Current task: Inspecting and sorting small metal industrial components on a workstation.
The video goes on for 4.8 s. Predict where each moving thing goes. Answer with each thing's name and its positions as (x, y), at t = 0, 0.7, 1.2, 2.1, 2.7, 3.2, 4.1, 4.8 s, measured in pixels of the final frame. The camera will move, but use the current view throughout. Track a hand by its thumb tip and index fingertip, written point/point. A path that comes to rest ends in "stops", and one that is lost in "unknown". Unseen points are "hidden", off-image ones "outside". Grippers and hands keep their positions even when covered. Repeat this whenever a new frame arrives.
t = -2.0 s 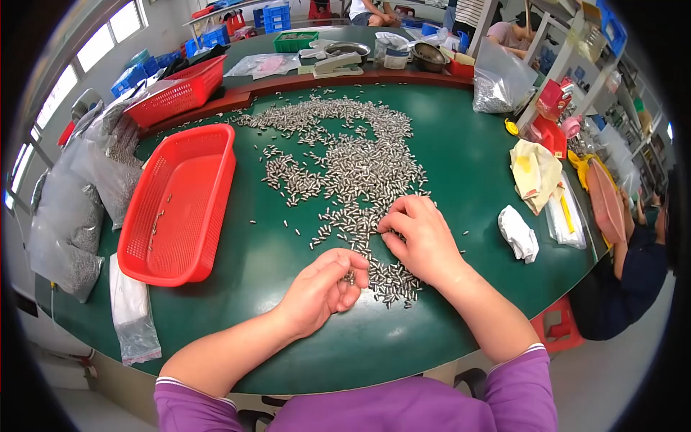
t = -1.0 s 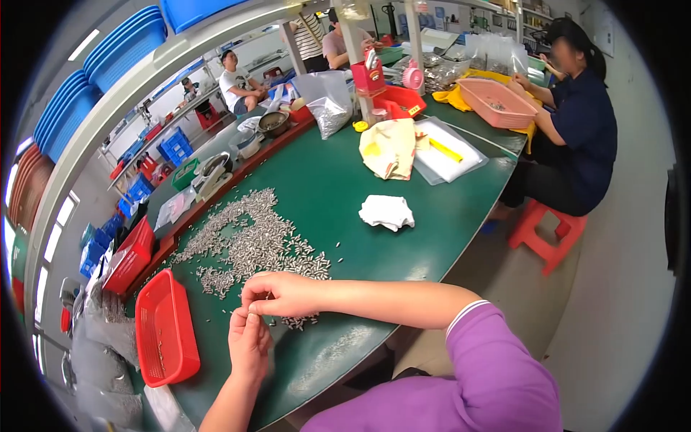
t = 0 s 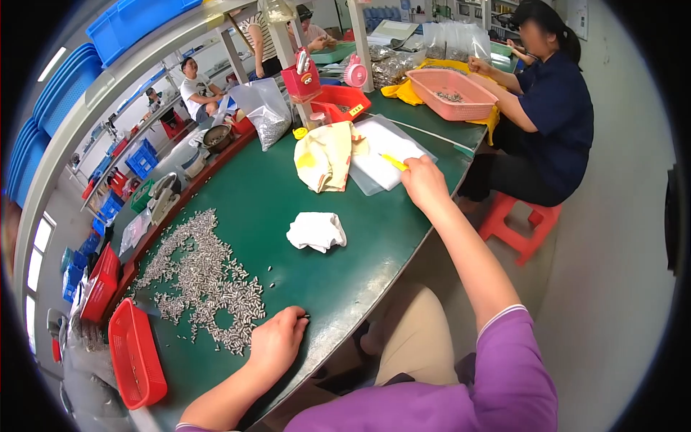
yellow utility knife: (398, 164) (344, 323) (335, 323) (355, 289) (359, 202) stops
handful of small metal parts: (306, 315) (310, 314) (309, 313) (306, 310) (254, 311) (192, 321) (213, 332) (213, 342)
left hand: (305, 321)/(297, 315) (308, 317)/(301, 313) (308, 318)/(300, 317) (301, 312)/(296, 310) (249, 310)/(257, 315) (187, 318)/(196, 323) (207, 329)/(214, 331) (206, 327)/(217, 329)
right hand: (406, 172)/(406, 165) (371, 343)/(356, 320) (361, 349)/(343, 320) (376, 315)/(363, 283) (279, 296)/(257, 282) (194, 320)/(188, 315) (214, 316)/(201, 314) (243, 306)/(239, 303)

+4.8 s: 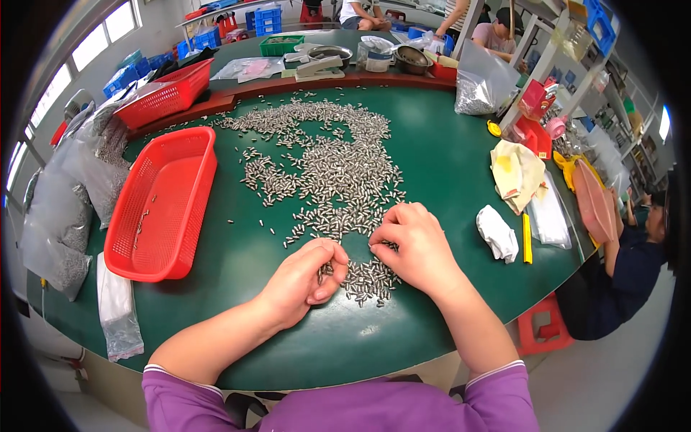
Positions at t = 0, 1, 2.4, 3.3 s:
handful of small metal parts: (325, 270) (346, 256) (328, 272) hidden
left hand: (330, 247)/(343, 258) (343, 253)/(347, 255) (331, 250)/(347, 261) (318, 246)/(324, 231)
right hand: (379, 247)/(380, 243) (357, 255)/(356, 247) (375, 242)/(378, 236) (334, 262)/(334, 251)

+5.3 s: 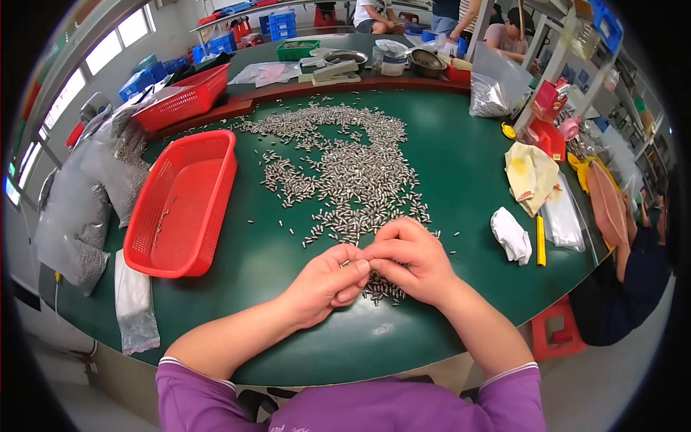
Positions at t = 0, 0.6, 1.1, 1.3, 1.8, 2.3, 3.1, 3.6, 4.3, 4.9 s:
left hand: (361, 260)/(365, 262) (360, 258)/(361, 253) (356, 251)/(360, 253) (358, 251)/(363, 253) (360, 253)/(364, 257) (356, 250)/(369, 255) (360, 259)/(363, 252) (356, 251)/(364, 252) (342, 238)/(353, 239) (169, 216)/(167, 217)
right hand: (374, 260)/(366, 252) (394, 237)/(394, 229) (385, 242)/(388, 238) (385, 245)/(386, 239) (373, 256)/(371, 247) (392, 223)/(388, 215) (386, 248)/(377, 237) (378, 258)/(370, 248) (392, 238)/(386, 230) (375, 238)/(369, 231)

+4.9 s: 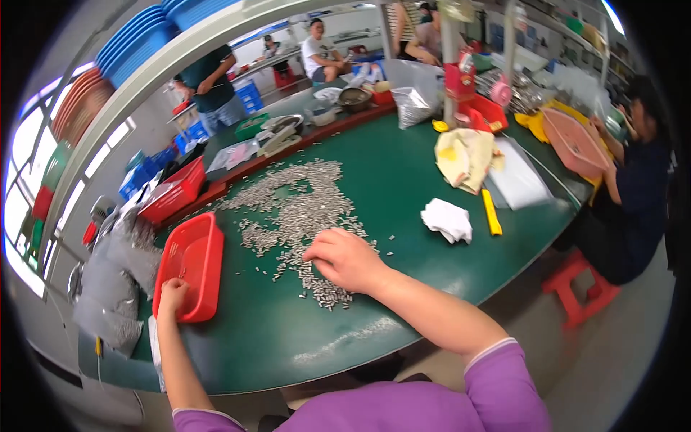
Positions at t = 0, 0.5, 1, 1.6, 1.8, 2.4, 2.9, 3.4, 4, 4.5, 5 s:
yellow utility knife: (491, 211) (489, 206) (507, 222) (407, 344) (403, 340) (405, 342) (408, 343) (407, 344) (409, 341) (446, 255) (478, 202)
crumpled white cloth: (447, 220) (447, 220) (447, 220) (447, 220) (447, 220) (447, 220) (447, 220) (447, 220) (447, 220) (447, 220) (425, 237)
left hand: (186, 286)/(185, 288) (169, 275)/(169, 276) (337, 313)/(334, 307) (367, 332)/(368, 325) (370, 332)/(370, 327) (377, 332)/(379, 326) (381, 332)/(382, 326) (379, 330)/(378, 329) (384, 329)/(379, 327) (367, 327)/(362, 323) (299, 287)/(300, 282)
right hand: (317, 262)/(310, 257) (486, 210)/(492, 195) (519, 240)/(519, 223) (420, 369)/(414, 338) (418, 369)/(411, 337) (420, 373)/(414, 338) (421, 374)/(417, 339) (421, 377)/(416, 341) (426, 373)/(417, 336) (467, 291)/(457, 256) (412, 200)/(400, 186)

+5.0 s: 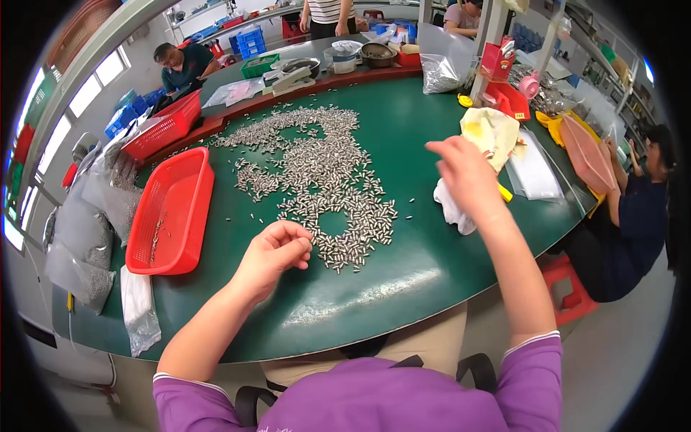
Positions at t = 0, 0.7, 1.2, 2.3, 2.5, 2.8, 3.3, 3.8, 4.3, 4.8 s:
left hand: (307, 242)/(308, 235) (307, 233)/(316, 232) (318, 244)/(322, 240) (305, 231)/(321, 236) (305, 232)/(320, 234) (305, 230)/(321, 234) (316, 239)/(322, 238) (305, 233)/(318, 240) (310, 235)/(319, 237) (317, 242)/(324, 242)
right hand: (444, 165)/(434, 147) (353, 206)/(354, 202) (329, 241)/(318, 231) (350, 210)/(346, 205) (350, 215)/(347, 210) (345, 210)/(345, 203) (325, 240)/(312, 219) (348, 211)/(342, 202) (334, 228)/(331, 222) (325, 239)/(317, 233)

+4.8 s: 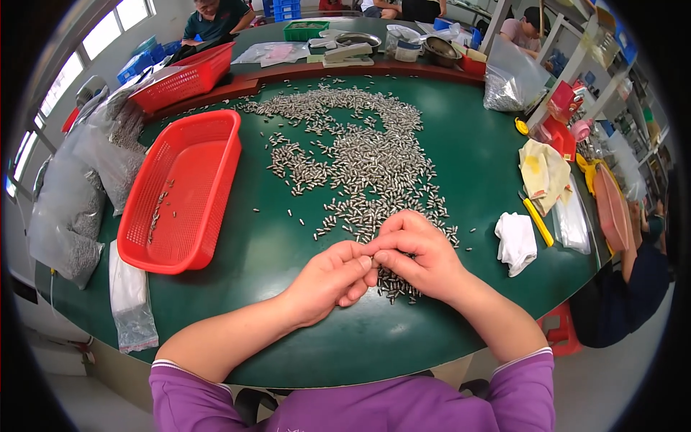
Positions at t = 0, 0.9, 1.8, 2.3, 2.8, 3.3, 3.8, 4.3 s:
handful of small metal parts: (369, 259) (347, 263) (364, 261) (364, 258) (342, 256) (368, 257) (369, 257) (350, 264)
left hand: (367, 261)/(373, 262) (347, 240)/(366, 251) (368, 260)/(369, 262) (366, 258)/(374, 260) (339, 239)/(360, 242) (360, 251)/(367, 253) (364, 256)/(367, 257) (350, 247)/(366, 254)
right hand: (378, 260)/(370, 251) (385, 246)/(387, 240) (381, 262)/(378, 251) (378, 261)/(372, 245) (386, 240)/(382, 231) (382, 258)/(385, 249) (378, 260)/(370, 231) (407, 216)/(402, 206)

